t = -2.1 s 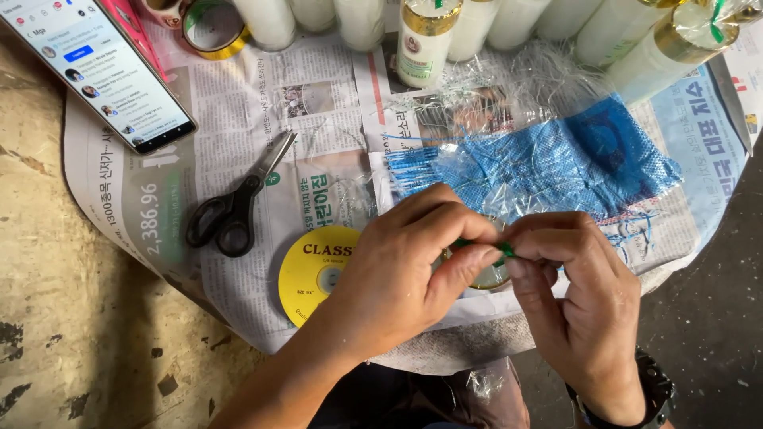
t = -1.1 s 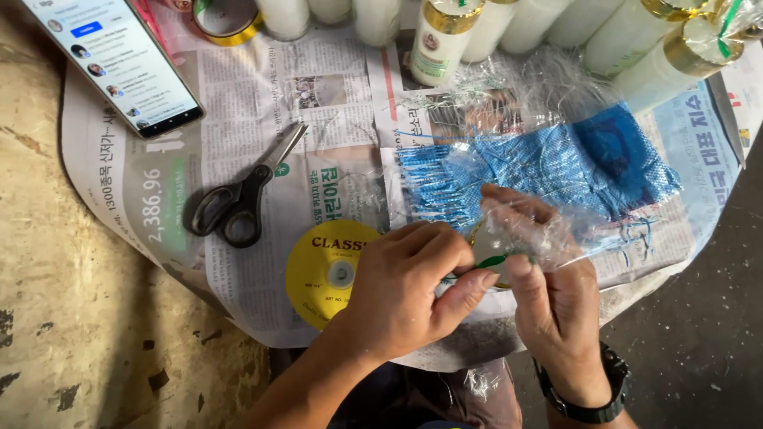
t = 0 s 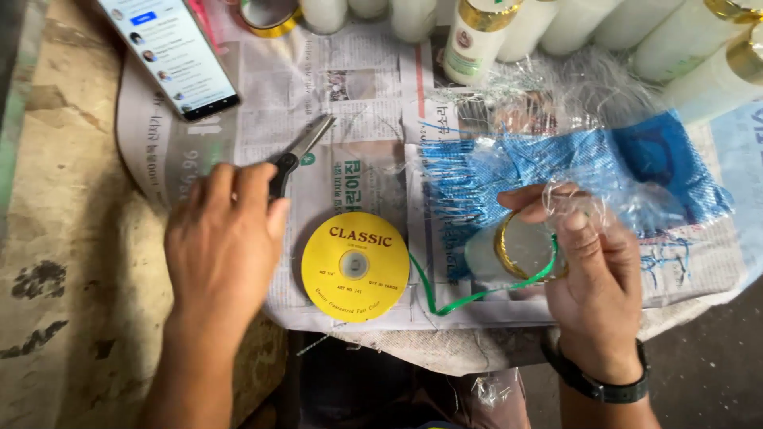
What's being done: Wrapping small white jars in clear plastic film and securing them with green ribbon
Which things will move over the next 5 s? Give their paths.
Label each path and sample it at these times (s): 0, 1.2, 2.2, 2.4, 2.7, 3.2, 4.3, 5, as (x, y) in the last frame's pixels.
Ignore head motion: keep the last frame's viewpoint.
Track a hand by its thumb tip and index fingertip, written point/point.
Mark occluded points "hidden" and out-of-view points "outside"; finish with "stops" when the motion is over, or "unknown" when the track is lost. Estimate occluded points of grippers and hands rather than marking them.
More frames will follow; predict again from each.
white jar with gold rim in clear film: (513, 248) (545, 255) (545, 255) (550, 244) (558, 252) (565, 251) (544, 251) (660, 75)
black-handled scissors: (284, 164) (486, 379) (410, 259) (409, 230) (478, 218) (493, 215) (332, 151) (332, 151)
frayed blue woven plastic sheet: (572, 179) (572, 179) (572, 179) (572, 179) (572, 179) (572, 179) (572, 179) (612, 203)
left hand: (284, 207)/(266, 173) outside/(494, 381) (385, 307)/(410, 218) (372, 275)/(403, 193) (433, 233)/(479, 174) (450, 242)/(476, 196) (421, 245)/(423, 158) (665, 98)/(722, 6)
right hand: (577, 215)/(529, 222) (616, 312)/(629, 308) (581, 254)/(572, 166) (565, 216)/(564, 212) (614, 199)/(612, 195) (595, 208)/(598, 200) (598, 229)/(601, 151) (555, 205)/(559, 170)

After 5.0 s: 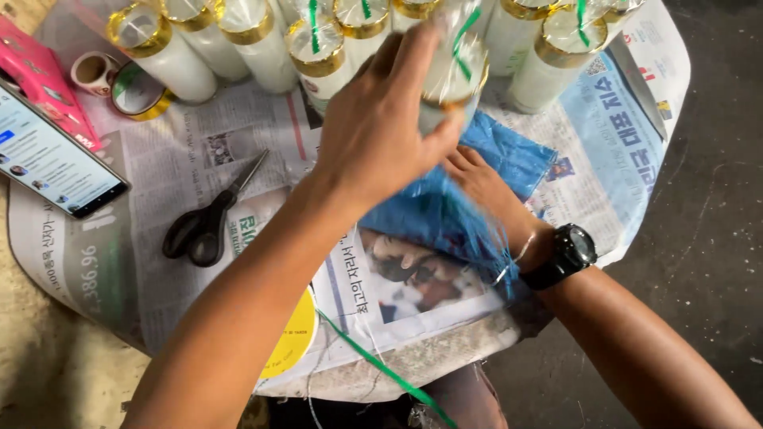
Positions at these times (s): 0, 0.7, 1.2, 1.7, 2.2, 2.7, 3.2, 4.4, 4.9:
white jar with gold rim in clear film: (451, 83) (445, 34) (481, 49) hidden hidden hidden hidden (487, 42) (487, 42)
yellow spool of green ribbon: (277, 331) (277, 331) (277, 331) (277, 331) (249, 319) (159, 296) stops
frayed blue woven plastic sheet: (453, 203) (439, 250) (420, 277) (451, 227) (461, 221) (471, 204) stops
left hand: (453, 105)/(442, 27) (460, 55)/outside (476, 71)/outside (182, 259)/(136, 236) (270, 379)/(224, 298) (196, 346)/(131, 286) (256, 395)/(247, 411) outside (103, 397)/(151, 425)
right hand: (421, 212)/(421, 179) (423, 202)/(419, 191) (443, 164)/(434, 157) (500, 145)/(494, 118) (480, 185)/(466, 147) (386, 284)/(362, 242) (337, 372)/(320, 337) (334, 139)/(332, 128) outside

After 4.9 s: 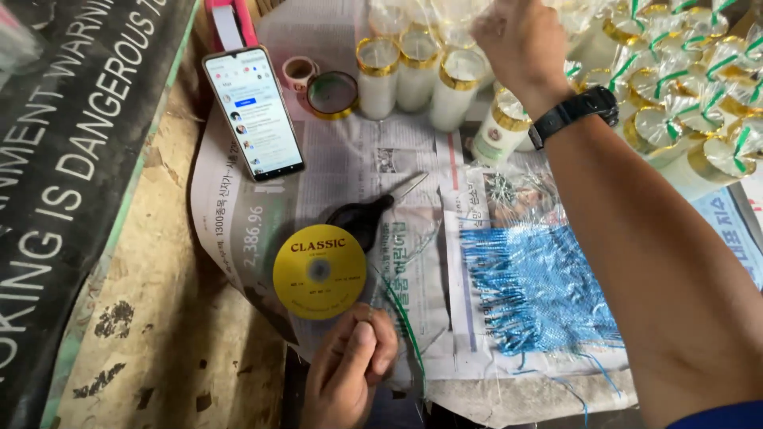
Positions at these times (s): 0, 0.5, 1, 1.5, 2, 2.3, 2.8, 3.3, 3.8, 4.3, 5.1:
white jar with gold rim in clear film: hidden hidden (551, 334) (545, 338) (549, 346) (533, 345) (542, 337) (576, 316) (573, 297) (590, 293) (582, 237)
left hand: (364, 319)/(383, 356) (398, 240)/(404, 215) (541, 337)/(539, 304) (554, 353)/(544, 314) (548, 332)/(536, 335) (513, 327)/(526, 326) (532, 330)/(532, 325) (529, 244)/(511, 254) (531, 199)/(516, 221) (628, 217)/(596, 222) (641, 339)/(661, 360)

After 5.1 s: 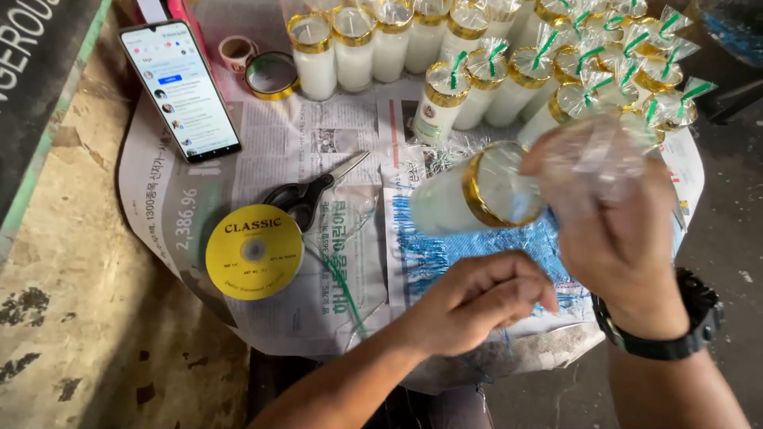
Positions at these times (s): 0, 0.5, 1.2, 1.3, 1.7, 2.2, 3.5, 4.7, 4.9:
white jar with gold rim in clear film: (477, 193) (549, 339) (472, 247) (470, 234) (474, 239) (480, 247) (486, 259) (498, 256) (492, 255)
left hand: (531, 287)/(551, 306) (470, 250)/(478, 260) (479, 275)/(473, 283) (495, 271)/(488, 276) (522, 264)/(510, 264) (485, 300)/(475, 301) (506, 238)/(495, 236) (509, 230)/(499, 233) (506, 229)/(509, 212)
right hand: (564, 171)/(535, 177) (639, 296)/(588, 283) (517, 226)/(508, 243) (519, 249)/(521, 247) (523, 243)/(522, 249) (507, 222)/(495, 233) (497, 240)/(497, 246) (531, 230)/(526, 226) (533, 229)/(526, 232)

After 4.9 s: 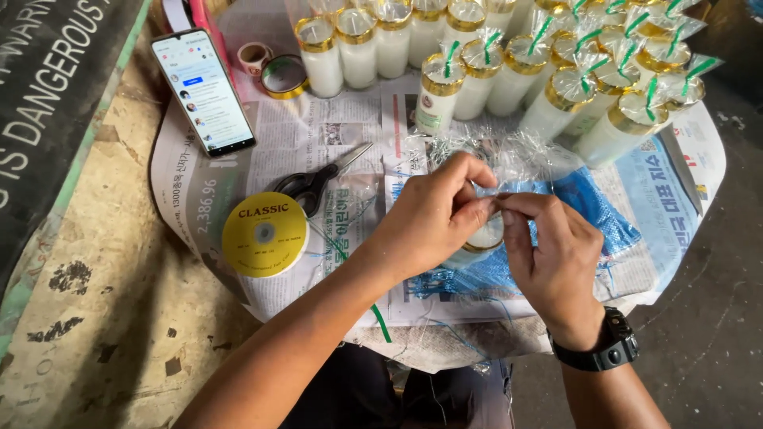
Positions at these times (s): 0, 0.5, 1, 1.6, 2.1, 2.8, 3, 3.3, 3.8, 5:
white jar with gold rim in clear film: (479, 232) (474, 232) (471, 230) (466, 231) (457, 237) (475, 228) (472, 230) (468, 232) (486, 231) (478, 230)
left hand: (489, 204)/(491, 188) (482, 195)/(480, 207) (481, 204)/(468, 210) (449, 175)/(437, 163) (478, 193)/(473, 202) (461, 215)/(454, 218) (471, 223)/(470, 224) (473, 193)/(460, 200) (489, 211)/(477, 207) (491, 203)/(484, 210)
right hand: (515, 204)/(507, 206) (510, 197)/(507, 192) (510, 215)/(504, 220) (545, 272)/(532, 259) (481, 234)/(474, 232) (491, 203)/(487, 207) (511, 216)/(488, 198) (499, 201)/(500, 197) (511, 207)/(510, 208) (506, 218)/(510, 221)

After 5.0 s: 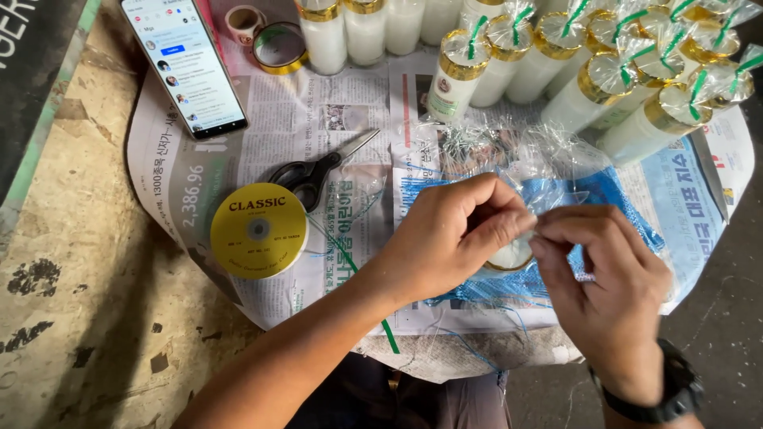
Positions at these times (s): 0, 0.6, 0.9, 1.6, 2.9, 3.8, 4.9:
white jar with gold rim in clear film: (505, 248) (485, 242) (485, 242) (474, 247) (478, 234) stops
black-handled scissors: (320, 168) (320, 168) (321, 162) (353, 107) (332, 141) (339, 148) (339, 148)
yellow spool of green ribbon: (259, 229) (259, 229) (259, 229) (259, 229) (259, 229) (261, 235) (323, 226)
left hand: (527, 221)/(516, 226) (439, 174)/(430, 166) (285, 169)/(293, 159) (337, 153)/(347, 116) (308, 163)/(301, 145) (297, 281)/(275, 250) (481, 158)/(476, 158)
right hand: (539, 235)/(543, 238) (577, 292)/(574, 298) (580, 267)/(591, 264) (458, 215)/(477, 204) (527, 283)/(553, 217) (385, 316)/(394, 317) (517, 162)/(518, 162)

